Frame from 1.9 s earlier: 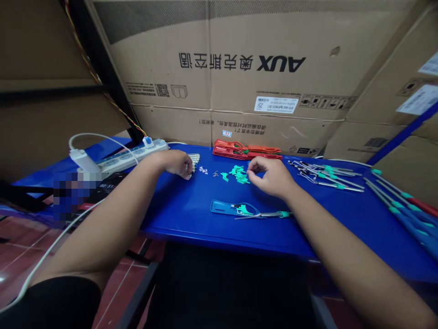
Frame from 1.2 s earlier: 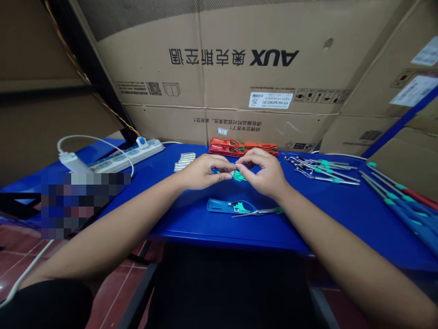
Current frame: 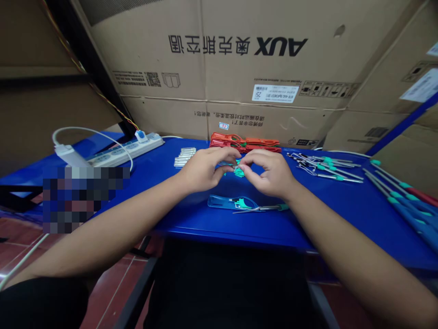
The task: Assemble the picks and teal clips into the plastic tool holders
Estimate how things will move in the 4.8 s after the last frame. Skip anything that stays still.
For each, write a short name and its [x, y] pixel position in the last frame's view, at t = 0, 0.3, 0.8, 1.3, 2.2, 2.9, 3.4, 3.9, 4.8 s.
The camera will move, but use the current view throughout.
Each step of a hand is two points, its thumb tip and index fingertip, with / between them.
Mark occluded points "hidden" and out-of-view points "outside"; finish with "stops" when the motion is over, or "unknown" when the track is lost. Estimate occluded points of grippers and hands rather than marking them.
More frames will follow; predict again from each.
small silvery cylinder: [234, 166] [235, 166] [232, 180] [221, 201] [217, 203] stops
left hand: [229, 167]/[239, 160] [230, 167]/[238, 163] [233, 184]/[239, 168] [220, 191]/[217, 191] [225, 206]/[220, 200] [224, 206]/[223, 203] stops
right hand: [243, 167]/[240, 171] [242, 168]/[239, 171] [242, 180]/[240, 181] [238, 198]/[236, 202] [239, 204]/[236, 204] [243, 206]/[242, 208] [240, 204]/[243, 208] [241, 205]/[243, 209] [242, 208]/[238, 205]

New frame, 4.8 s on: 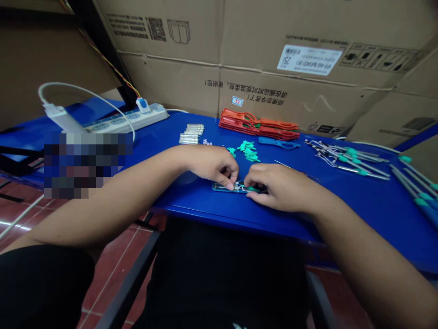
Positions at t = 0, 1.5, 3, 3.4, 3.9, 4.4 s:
left hand: [231, 189]/[232, 188] [234, 188]/[233, 185] [231, 183]/[226, 174] [231, 184]/[228, 176] [231, 184]/[234, 177] [233, 184]/[242, 186]
right hand: [252, 194]/[247, 190] [247, 185]/[245, 191] [244, 182]/[240, 182] [249, 185]/[241, 185] [269, 178]/[262, 173] [264, 193]/[254, 191]

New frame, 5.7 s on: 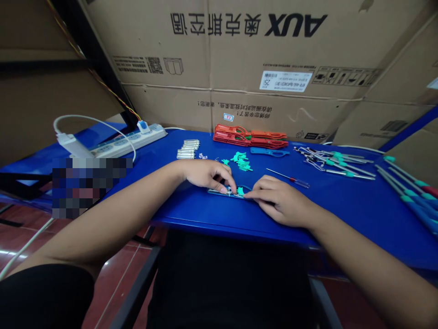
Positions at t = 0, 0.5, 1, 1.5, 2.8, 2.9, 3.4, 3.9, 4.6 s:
blue handle shell with metal tube and teal fittings: [241, 193] [242, 192] [241, 191] [243, 191] [255, 195] stops
left hand: [227, 194]/[236, 195] [226, 194]/[237, 195] [227, 194]/[238, 197] [229, 193]/[238, 194] [247, 196]/[256, 196] stops
right hand: [258, 199]/[242, 200] [258, 199]/[246, 200] [256, 198]/[247, 198] [263, 199]/[255, 192] [263, 197]/[259, 195] stops

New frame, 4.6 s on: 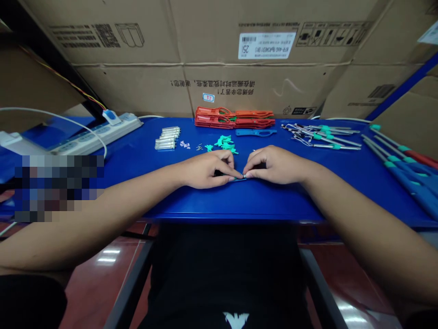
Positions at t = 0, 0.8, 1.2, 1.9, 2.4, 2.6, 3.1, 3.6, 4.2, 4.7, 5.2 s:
blue handle shell with metal tube and teal fittings: [241, 178] [240, 179] [240, 179] [240, 178] [240, 179] [240, 178] [241, 179] [240, 178] [229, 175] stops
blue plastic handle cover: [255, 133] [255, 133] [255, 133] [255, 133] [255, 133] [255, 133] [255, 133] [255, 133] [255, 133] [253, 131] [229, 130]
left hand: [231, 180]/[244, 180] [232, 180]/[241, 179] [231, 181]/[242, 180] [231, 180]/[245, 179] [231, 180]/[242, 179] [231, 180]/[243, 178] [232, 180]/[244, 178] [232, 180]/[244, 178] [217, 177]/[222, 179] [214, 167]/[222, 165] [220, 153]/[226, 125]
right hand: [247, 176]/[244, 179] [245, 179]/[245, 179] [246, 179]/[244, 179] [248, 175]/[243, 178] [248, 177]/[244, 179] [248, 175]/[243, 179] [248, 175]/[243, 179] [249, 177]/[245, 180] [249, 178]/[238, 182] [261, 141]/[259, 141] [239, 131]/[241, 136]

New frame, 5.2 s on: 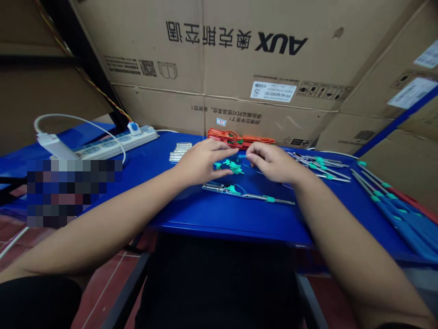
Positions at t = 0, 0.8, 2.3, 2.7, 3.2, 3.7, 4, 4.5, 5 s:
blue handle shell with metal tube and teal fittings: [233, 191] [231, 191] [229, 194] [232, 183] [231, 174] [226, 154] [228, 154] [246, 144] [272, 130]
blue plastic handle cover: [241, 154] [226, 188] [228, 193] [231, 182] [230, 173] [228, 158] [231, 158] [248, 146] [273, 134]
left hand: [232, 171]/[239, 148] [224, 177]/[222, 179] [225, 193]/[225, 188] [231, 179]/[225, 180] [230, 169]/[225, 170] [226, 148]/[225, 144] [227, 144]/[224, 144] [206, 126]/[213, 142] [191, 155]/[192, 155]
right hand: [250, 155]/[250, 159] [232, 194]/[226, 184] [260, 199]/[264, 194] [242, 182]/[239, 182] [241, 173]/[235, 172] [226, 179]/[237, 187] [231, 174]/[229, 163] [243, 154]/[236, 152] [268, 138]/[262, 137]

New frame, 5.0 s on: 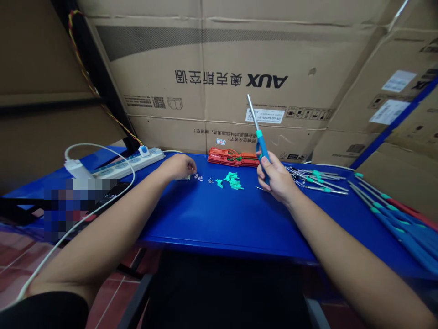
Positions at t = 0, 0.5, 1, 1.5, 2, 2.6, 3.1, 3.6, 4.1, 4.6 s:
blue handle shell with metal tube and teal fittings: [264, 151] [259, 152] [259, 174] [221, 199] [227, 202] [233, 205] stops
blue plastic handle cover: [264, 154] [261, 154] [261, 174] [223, 198] [231, 201] [236, 203] stops
left hand: [194, 173]/[194, 173] [205, 175]/[205, 175] [213, 178]/[211, 180] [223, 172]/[221, 173] [241, 184]/[241, 171] [240, 213]/[242, 203] [239, 212]/[241, 203] [238, 211]/[239, 202] [237, 211]/[238, 202] [238, 212]/[245, 203]
right hand: [260, 157]/[256, 156] [257, 160]/[253, 159] [259, 185]/[255, 178] [235, 201]/[230, 190] [241, 187]/[238, 188] [251, 203]/[247, 207] [252, 203]/[244, 205] [249, 204]/[241, 206] [248, 208]/[243, 210] [250, 208]/[243, 209]

